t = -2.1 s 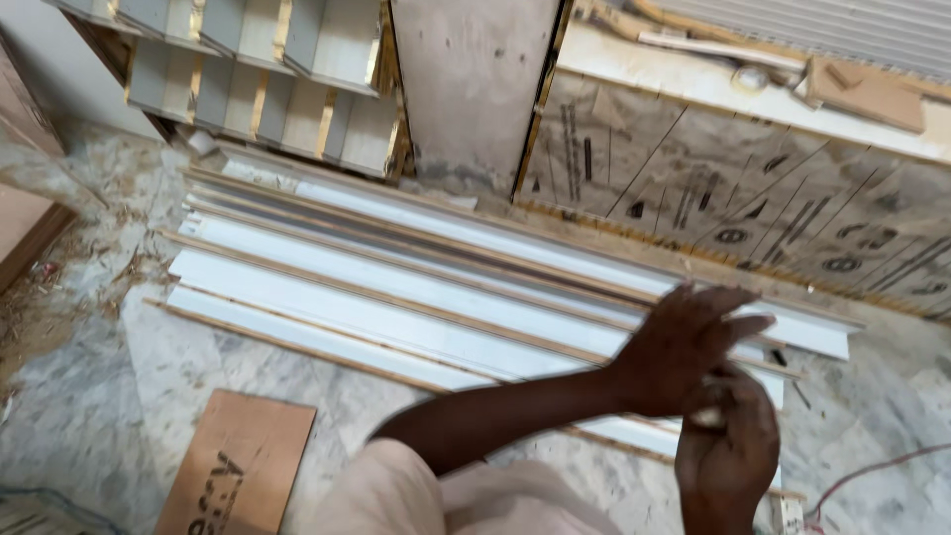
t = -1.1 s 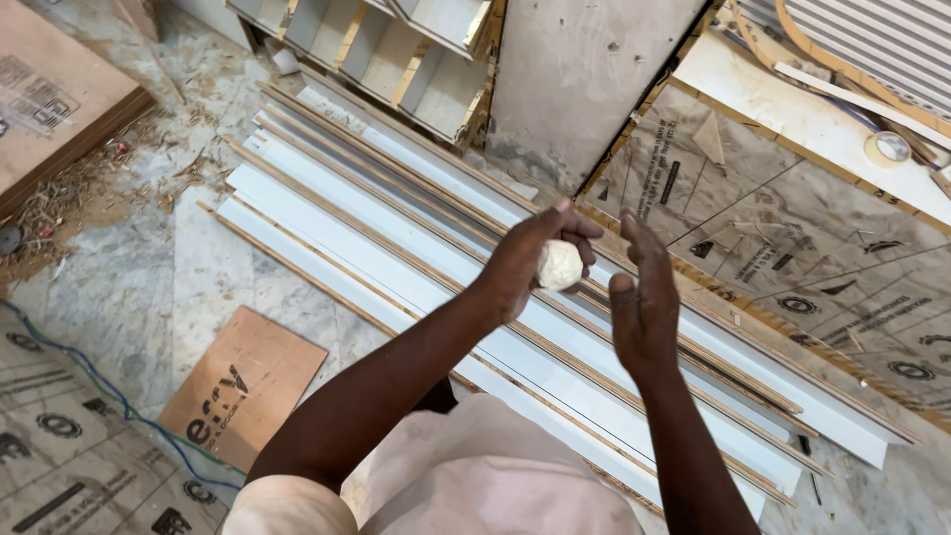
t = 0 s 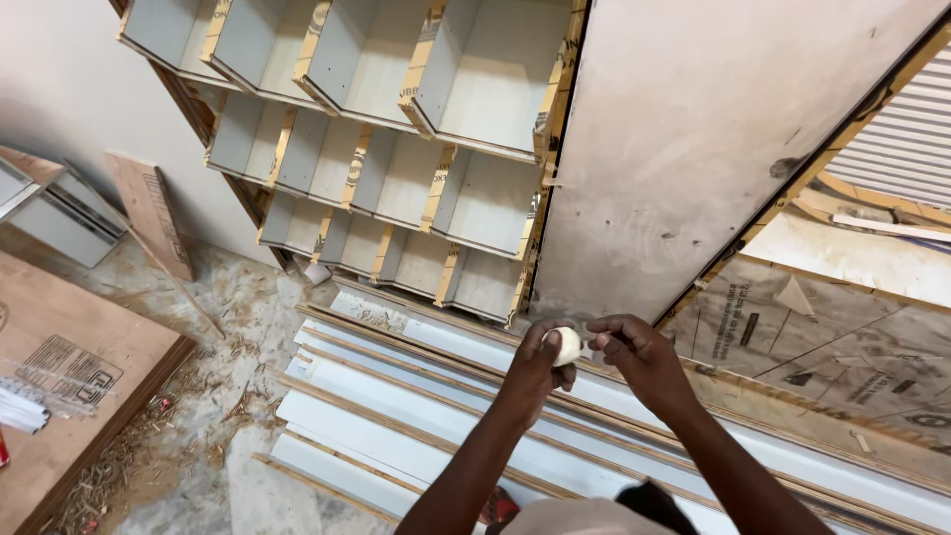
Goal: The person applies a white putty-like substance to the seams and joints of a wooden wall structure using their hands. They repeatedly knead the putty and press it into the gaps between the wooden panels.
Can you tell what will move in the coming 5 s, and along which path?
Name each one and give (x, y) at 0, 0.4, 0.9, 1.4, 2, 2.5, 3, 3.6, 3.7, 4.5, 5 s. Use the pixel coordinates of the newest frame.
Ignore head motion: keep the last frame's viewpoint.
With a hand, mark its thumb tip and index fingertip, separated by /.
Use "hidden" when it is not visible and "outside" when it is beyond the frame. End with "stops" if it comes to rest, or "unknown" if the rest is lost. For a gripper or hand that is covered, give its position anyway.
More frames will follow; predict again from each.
white putty-like ball: (563, 346) (525, 314) (507, 302) (542, 243) (548, 238) (546, 227) (546, 233) (543, 234) (545, 235) (506, 273) (470, 288)
strip of masking tape: (551, 181) (551, 181) (551, 181) (551, 181) hidden hidden hidden (548, 194) (548, 195) (507, 227) (477, 247)
left hand: (555, 334)/(568, 332) (519, 292)/(522, 292) (509, 279)/(510, 282) (540, 223)/(543, 219) (546, 215)/(546, 220) (550, 203)/(546, 200) (551, 213)/(547, 215) (546, 212)/(548, 215) (548, 215)/(548, 218) (515, 248)/(519, 253) (469, 256)/(473, 258)
right hand: (603, 341)/(595, 329) (542, 308)/(542, 292) (518, 285)/(521, 275) (579, 185)/(567, 172) (586, 173)/(564, 165) (586, 167)/(569, 161) (589, 169)/(571, 165) (588, 169)/(569, 162) (586, 168)/(568, 161) (521, 248)/(520, 243) (505, 269)/(505, 282)

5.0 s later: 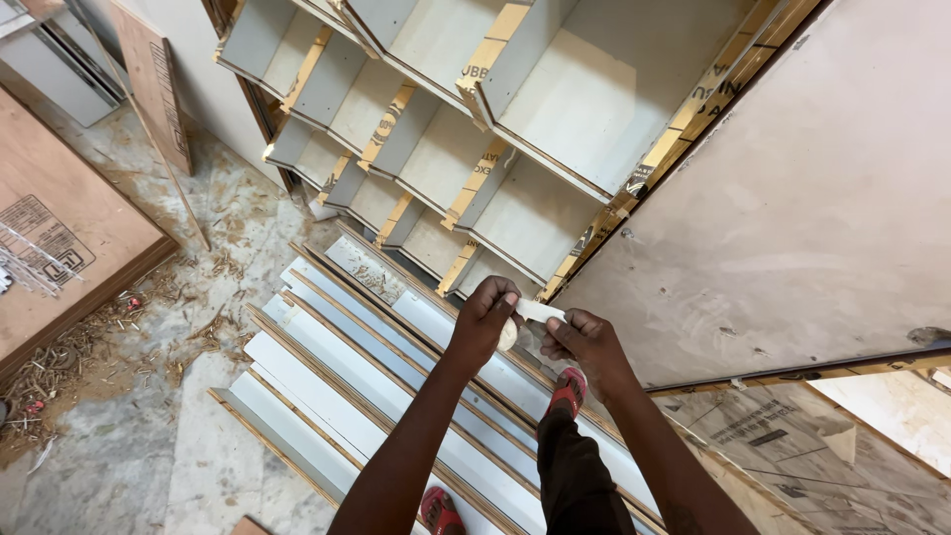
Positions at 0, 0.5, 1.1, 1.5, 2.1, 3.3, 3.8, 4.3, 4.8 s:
white putty-like ball: (505, 334) (476, 380) (460, 388) (458, 397) (503, 374) (488, 391) (487, 396) (485, 402) (483, 404)
strip of masking tape: (538, 311) (495, 374) (444, 415) (465, 411) (532, 372) (516, 424) (526, 416) stops
left hand: (514, 295)/(518, 295) (490, 337)/(497, 324) (472, 347)/(476, 337) (476, 360)/(481, 348) (525, 337)/(528, 327) (512, 355)/(514, 348) (511, 360)/(517, 351) (506, 364)/(517, 354) (506, 368)/(518, 356)
right hand: (553, 320)/(547, 331) (526, 349)/(519, 333) (483, 366)/(484, 336) (496, 355)/(490, 338) (590, 314)/(590, 297) (529, 362)/(532, 350) (541, 347)/(535, 345) (545, 337)/(534, 340) (538, 344)/(528, 348)

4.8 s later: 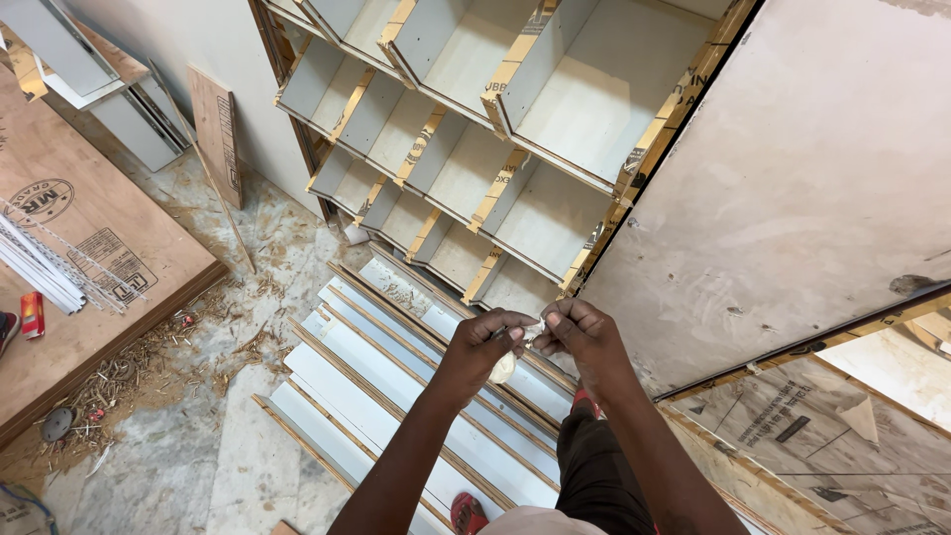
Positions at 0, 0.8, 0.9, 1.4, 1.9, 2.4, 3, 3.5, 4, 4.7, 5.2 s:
white putty-like ball: (502, 367) (500, 367) (497, 366) (486, 367) (437, 387) (410, 395) (375, 406) (383, 395) (406, 386) (409, 364) (508, 335)
strip of masking tape: (533, 331) (532, 332) (529, 327) (513, 327) (459, 340) (389, 362) (392, 348) (378, 357) (399, 349) hidden hidden
left hand: (522, 334)/(533, 325) (518, 331)/(531, 320) (515, 330)/(527, 320) (500, 330)/(513, 319) (444, 347)/(456, 331) (388, 372)/(382, 371) (373, 365)/(369, 363) (377, 359)/(363, 341) (408, 350)/(393, 337) (378, 324)/(402, 318) (513, 333)/(514, 319)
right hand: (551, 314)/(542, 320) (567, 304)/(557, 323) (547, 321)/(547, 319) (552, 301)/(539, 316) (469, 320)/(463, 321) (396, 356)/(396, 348) (413, 319)/(401, 325) (456, 289)/(450, 288) (413, 345)/(407, 343) (425, 357)/(421, 347) (521, 338)/(518, 319)

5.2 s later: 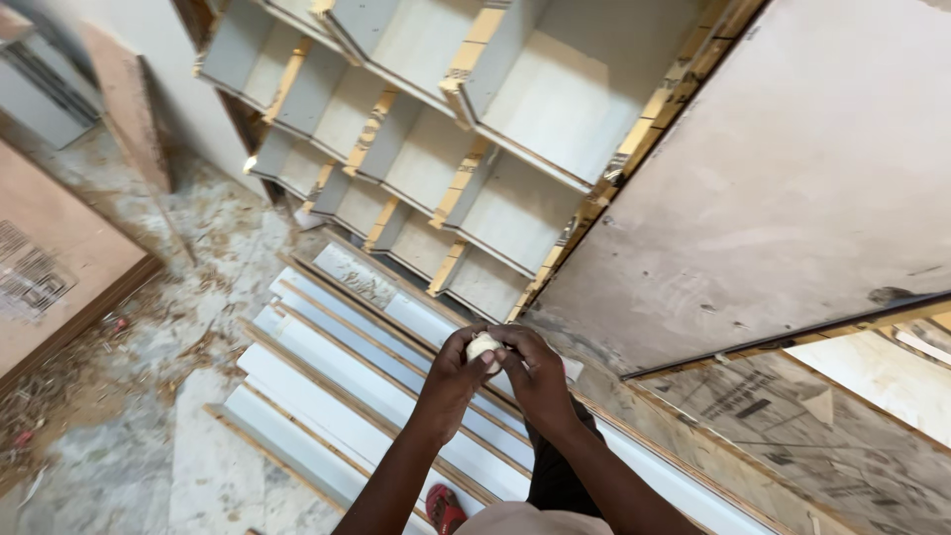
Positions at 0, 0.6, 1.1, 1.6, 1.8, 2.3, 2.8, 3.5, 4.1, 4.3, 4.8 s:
white putty-like ball: (483, 351) (628, 332) (632, 367) (616, 376) (612, 379) (613, 386) (619, 386) (622, 319) (438, 362) (375, 370) (222, 448)
strip of masking tape: hidden hidden hidden hidden hidden hidden (590, 216) (594, 311) hidden hidden hidden
left hand: (488, 351)/(488, 330) (583, 266)/(583, 277) (586, 219)/(586, 213) (582, 219)/(584, 214) (583, 220)/(584, 214) (581, 216)/(581, 209) (589, 220)/(585, 229) (591, 314)/(572, 313) (406, 368)/(402, 373) (329, 398)/(331, 396) (148, 492)/(165, 471)
right hand: (497, 354)/(493, 334) (614, 334)/(627, 315) (623, 376)/(628, 351) (603, 381)/(611, 359) (599, 385)/(607, 364) (600, 390)/(609, 365) (609, 393)/(618, 369) (666, 315)/(625, 302) (443, 364)/(437, 336) (376, 375)/(375, 348) (241, 440)/(228, 388)

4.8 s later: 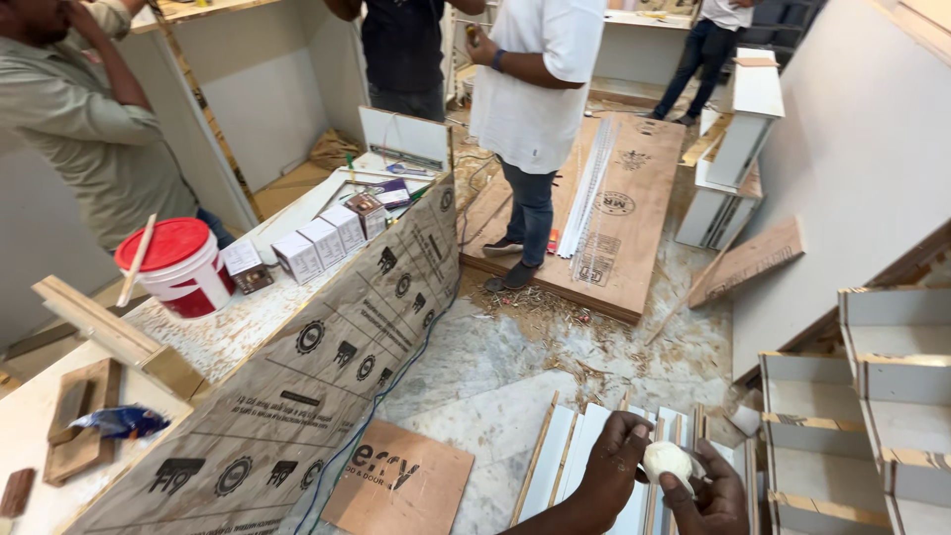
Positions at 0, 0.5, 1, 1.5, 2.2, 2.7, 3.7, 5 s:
white putty-like ball: (667, 464) (685, 436) (675, 454) (675, 464) (709, 449) (693, 432) (678, 437) (676, 461)
left hand: (641, 428)/(649, 432) (660, 429)/(679, 419) (634, 410)/(672, 428) (650, 426)/(686, 445) (692, 441)/(696, 415) (669, 427)/(681, 409) (680, 432)/(688, 415) (691, 455)/(713, 440)
right hand: (671, 475)/(698, 449) (685, 449)/(705, 424) (663, 438)/(679, 431) (710, 440)/(696, 416) (711, 443)/(718, 423) (722, 433)/(700, 399) (708, 446)/(692, 430) (700, 457)/(680, 424)

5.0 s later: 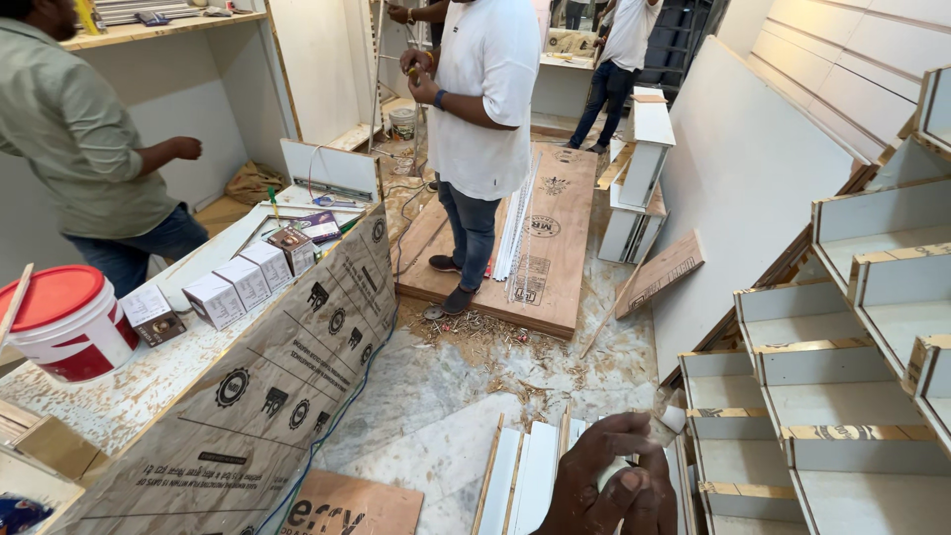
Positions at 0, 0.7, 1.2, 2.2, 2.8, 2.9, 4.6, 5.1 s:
white putty-like ball: (617, 476) (645, 505) (653, 490) (664, 467) (642, 476) (647, 474) hidden hidden
left hand: (630, 472)/(647, 451) (649, 464)/(661, 451) (636, 472)/(646, 427) (687, 487)/(682, 444) (678, 495)/(672, 485) (670, 489)/(670, 480) unknown
right hand: (638, 467)/(616, 436) (714, 468)/(677, 428) (653, 464)/(626, 463) (669, 460)/(668, 431) (679, 499)/(663, 484) (697, 508)/(685, 488) unknown

